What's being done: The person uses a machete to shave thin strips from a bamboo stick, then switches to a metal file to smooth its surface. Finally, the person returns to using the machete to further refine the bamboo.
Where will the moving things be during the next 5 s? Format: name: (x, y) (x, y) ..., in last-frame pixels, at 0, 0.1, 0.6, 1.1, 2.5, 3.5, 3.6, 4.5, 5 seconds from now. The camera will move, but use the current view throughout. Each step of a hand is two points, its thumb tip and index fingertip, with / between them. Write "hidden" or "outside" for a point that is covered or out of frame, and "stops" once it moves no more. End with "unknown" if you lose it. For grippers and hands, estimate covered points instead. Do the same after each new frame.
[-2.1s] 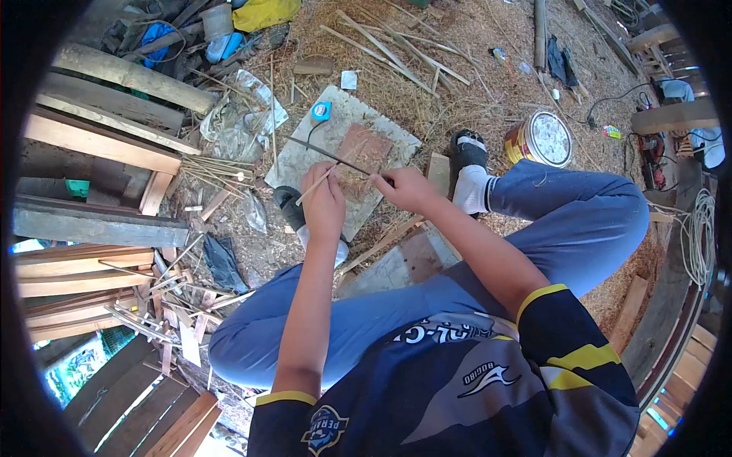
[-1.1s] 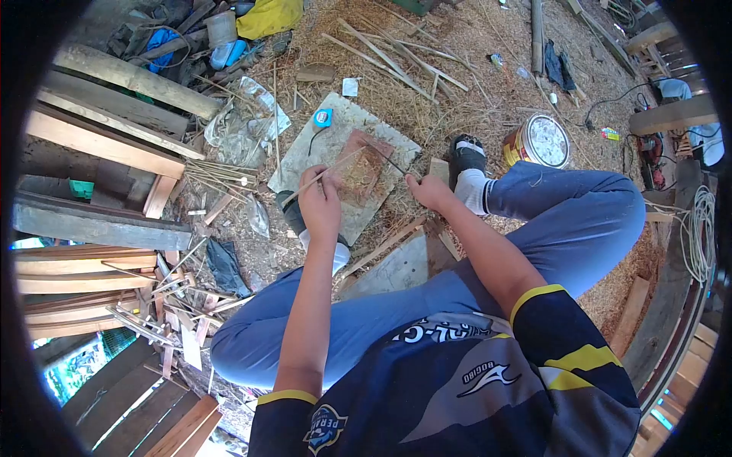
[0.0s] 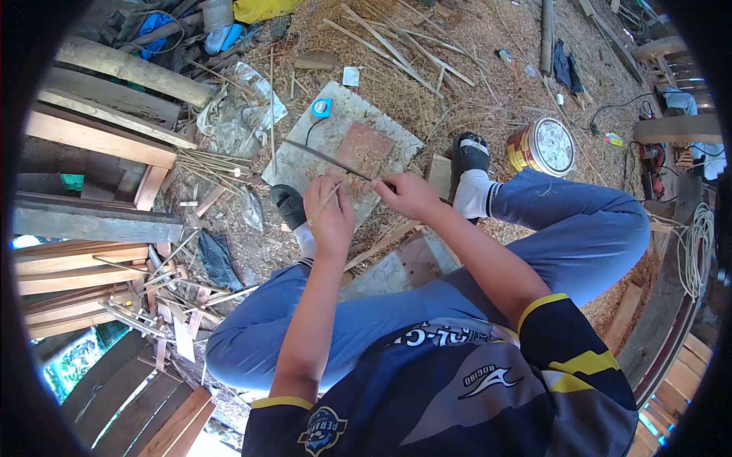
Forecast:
machete with black handle: (340, 163) (337, 168) (376, 159) (383, 162) (503, 94) (507, 94) (504, 93) (472, 77) (445, 84)
thin bamboo stick: (332, 194) (330, 193) (330, 186) (331, 180) (342, 178) (321, 182) (320, 182) (305, 168) (290, 177)
left hand: (342, 185)/(341, 182) (342, 186)/(339, 182) (337, 184)/(335, 182) (332, 180)/(328, 182) (296, 215)/(291, 206) (285, 215)/(279, 207) (284, 212)/(279, 206) (241, 204)/(240, 196) (249, 201)/(247, 194)
right hand: (375, 186)/(390, 194) (373, 188)/(387, 195) (397, 180)/(411, 194) (406, 181)/(418, 188) (469, 115)/(458, 119) (476, 104)/(469, 108) (472, 106)/(466, 112) (448, 120)/(448, 115) (425, 135)/(426, 132)

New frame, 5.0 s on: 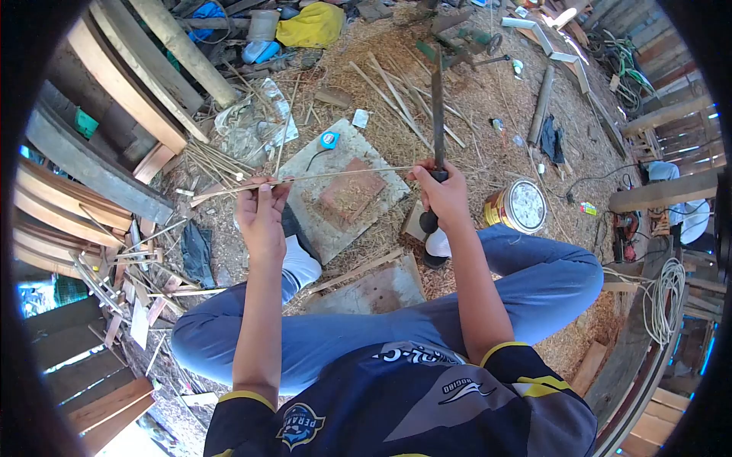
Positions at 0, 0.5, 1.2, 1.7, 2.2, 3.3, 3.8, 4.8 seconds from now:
machete with black handle: (439, 131) (429, 136) (424, 131) (394, 137) (393, 150) (328, 183) (318, 181) (314, 175)
thin bamboo stick: (304, 176) (299, 178) (378, 180) (333, 198) (313, 182) stops
left hand: (264, 186)/(264, 180) (261, 183)/(262, 175) (316, 195)/(312, 181) (335, 204)/(340, 193) (301, 182)/(300, 177) (288, 184)/(284, 173) (291, 185)/(290, 171) (305, 191)/(300, 186)
right hand: (416, 168)/(418, 167) (413, 175)/(413, 175) (404, 177)/(409, 176) (384, 186)/(386, 187) (387, 186)/(386, 194) (345, 220)/(354, 224) (339, 223)/(344, 221) (344, 211)/(343, 239)

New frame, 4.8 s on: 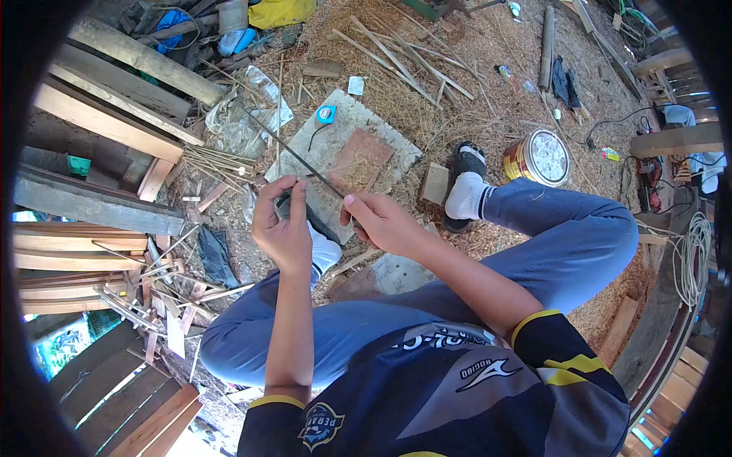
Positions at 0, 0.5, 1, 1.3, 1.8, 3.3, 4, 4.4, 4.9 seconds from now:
machete with black handle: (304, 165) (300, 167) (311, 169) (298, 169) (311, 165) (310, 170) (313, 168) (394, 119) (538, 66)
thin bamboo stick: (304, 178) (306, 180) (316, 180) (307, 183) (322, 180) (322, 183) (329, 181) (331, 147) (468, 132)
left hand: (297, 185)/(291, 179) (297, 185)/(296, 179) (304, 187)/(301, 178) (301, 188)/(298, 180) (312, 187)/(308, 183) (308, 191)/(304, 186) (312, 190)/(310, 186) (285, 193)/(277, 186) (394, 196)/(390, 201)
right hand: (345, 199)/(349, 228) (342, 202)/(352, 224) (349, 199)/(360, 220) (346, 203)/(359, 221) (353, 196)/(366, 215) (356, 200)/(370, 217) (357, 199)/(364, 211) (385, 137)/(379, 164) (497, 92)/(496, 98)

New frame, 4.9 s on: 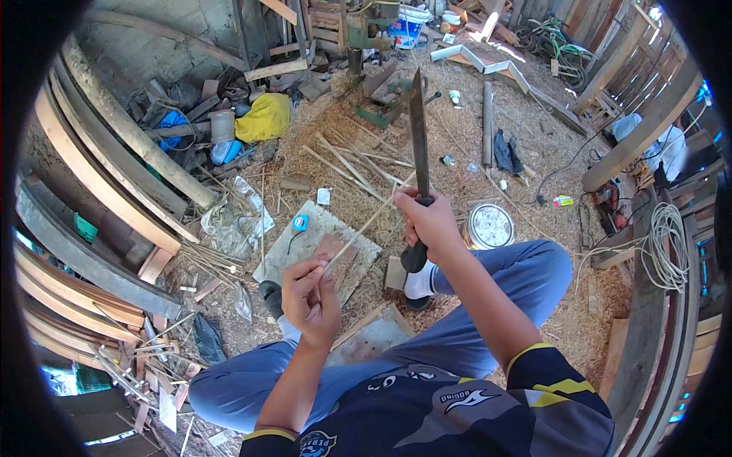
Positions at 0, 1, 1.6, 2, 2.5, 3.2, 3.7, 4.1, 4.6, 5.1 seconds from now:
machete with black handle: (422, 166) (511, 108) (449, 188) (427, 200) (419, 201) (410, 196) (409, 194) (410, 192) (410, 187) (408, 185)
thin bamboo stick: (364, 227) (503, 119) (495, 131) (486, 138) (477, 137) (458, 134) (456, 135) (457, 138) (454, 152) (450, 154)
left hand: (326, 272)/(320, 272) (474, 201)/(477, 211) (454, 197)/(459, 206) (437, 207)/(443, 213) (424, 212)/(431, 224) (421, 205)/(430, 218) (420, 209)/(426, 220) (415, 213)/(418, 220) (404, 234)/(406, 237) (403, 243)/(405, 248)
right hand: (392, 195)/(397, 198) (522, 149)/(524, 161) (490, 201)/(496, 201) (471, 195)/(483, 200) (461, 194)/(478, 197) (456, 194)/(470, 198) (459, 195)/(472, 201) (459, 195)/(473, 202) (456, 194)/(468, 200) (456, 194)/(467, 199)

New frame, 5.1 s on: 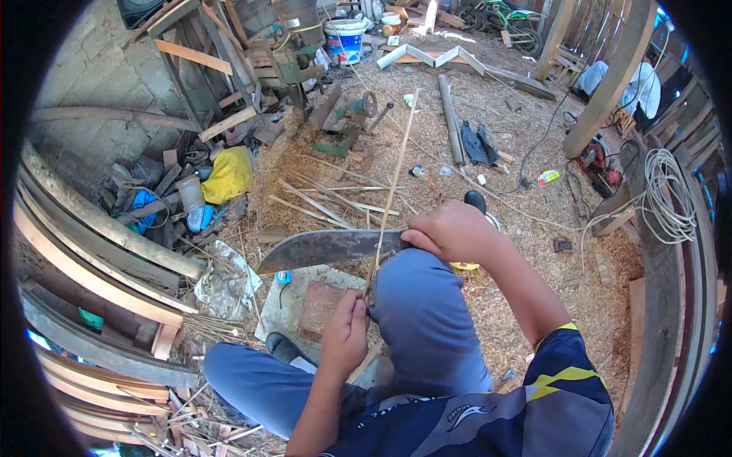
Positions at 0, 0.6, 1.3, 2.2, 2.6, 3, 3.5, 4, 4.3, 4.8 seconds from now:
machete with black handle: (351, 243) (360, 239) (364, 236) (386, 224) (396, 223) (422, 212) (377, 231) (369, 236) (366, 237) (372, 235)
thin bamboo stick: (392, 192) (393, 212) (394, 225) (392, 265) (395, 280) (401, 269) (408, 161) (403, 161) (401, 156) (404, 175)
left hand: (361, 305)/(367, 307) (359, 321)/(365, 324) (363, 336)/(369, 338) (358, 360)/(363, 359) (352, 373)/(356, 373) (364, 357)/(365, 359) (383, 250)/(394, 261) (380, 250)/(386, 257) (375, 251)/(378, 261) (373, 275)/(375, 271)
right hand: (406, 239)/(423, 238) (413, 236)/(429, 236) (416, 235)/(429, 235) (436, 225)/(447, 230) (449, 224)/(459, 228) (472, 222)/(475, 230) (431, 232)/(441, 234) (419, 233)/(434, 234) (417, 234)/(432, 235) (424, 233)/(438, 232)

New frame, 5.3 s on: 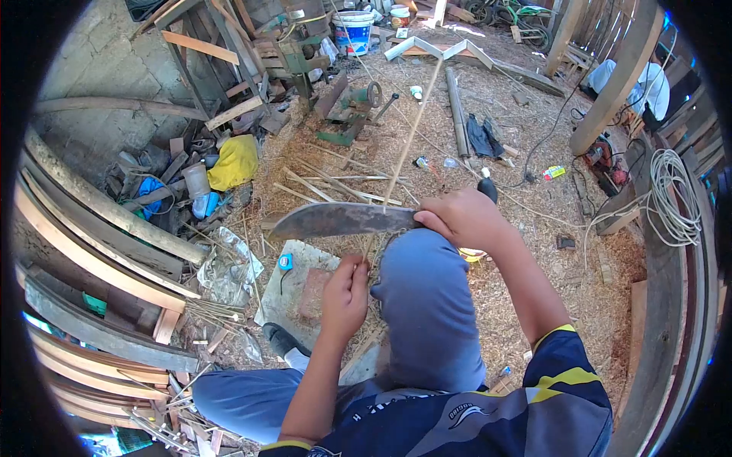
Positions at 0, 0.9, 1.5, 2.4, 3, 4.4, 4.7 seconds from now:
machete with black handle: (364, 218) (370, 218) (367, 218) (362, 216) (344, 226) stops
thin bamboo stick: (399, 167) (399, 182) (389, 209) (388, 175) (379, 163) (371, 176) (357, 184)
left hand: (364, 265)/(366, 261) (361, 288)/(364, 287) (352, 309)/(358, 311) (349, 282)/(354, 278) (347, 264)/(350, 259) (337, 279)/(338, 275) (327, 288)/(330, 286)
right hand: (416, 219)/(431, 220) (419, 217)/(434, 218) (421, 217)/(439, 218) (415, 217)/(429, 220) (397, 223)/(414, 222) (390, 227)/(407, 227) (388, 227)/(405, 227)

